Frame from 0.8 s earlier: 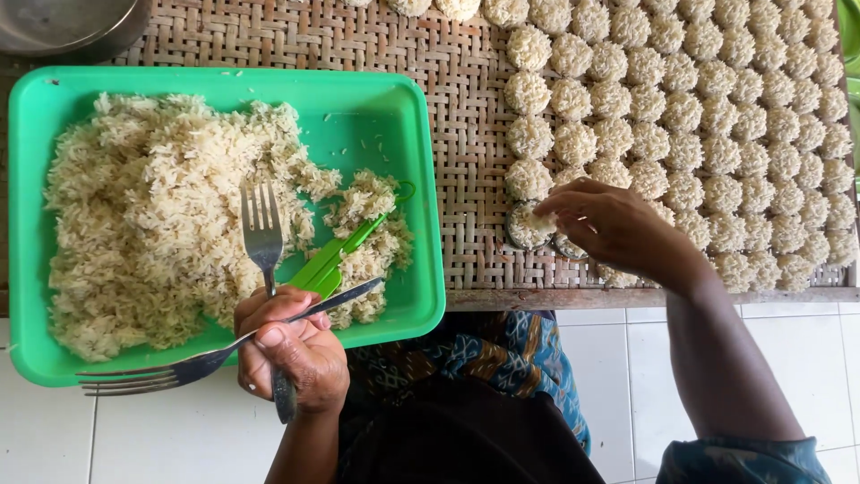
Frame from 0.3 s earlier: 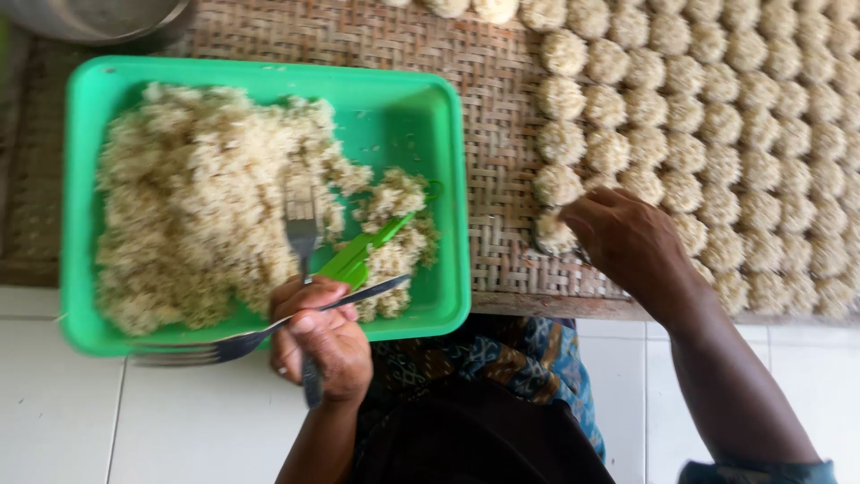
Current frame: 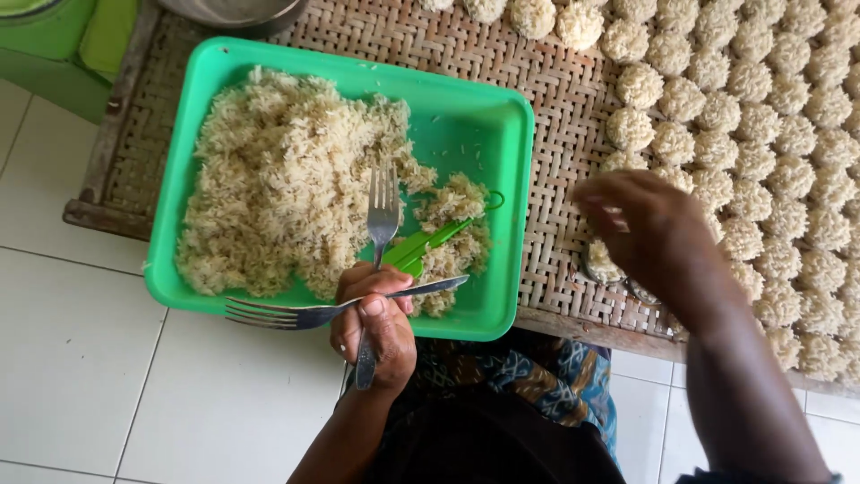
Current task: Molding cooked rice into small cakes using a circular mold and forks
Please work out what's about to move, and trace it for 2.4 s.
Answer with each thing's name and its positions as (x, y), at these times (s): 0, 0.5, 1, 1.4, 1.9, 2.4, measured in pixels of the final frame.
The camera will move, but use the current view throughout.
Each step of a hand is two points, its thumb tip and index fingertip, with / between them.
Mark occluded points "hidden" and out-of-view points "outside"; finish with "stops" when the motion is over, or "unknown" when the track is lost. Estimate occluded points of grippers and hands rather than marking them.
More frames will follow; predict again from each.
small clump of cooked rice: (421, 177) (421, 177) (476, 188) (527, 198) (605, 213) (618, 260)
right hand: (584, 201)/(573, 194) (446, 178)/(447, 178) (424, 176)/(428, 170) (467, 174)/(451, 164) (630, 220)/(610, 195) (642, 267)/(635, 264)

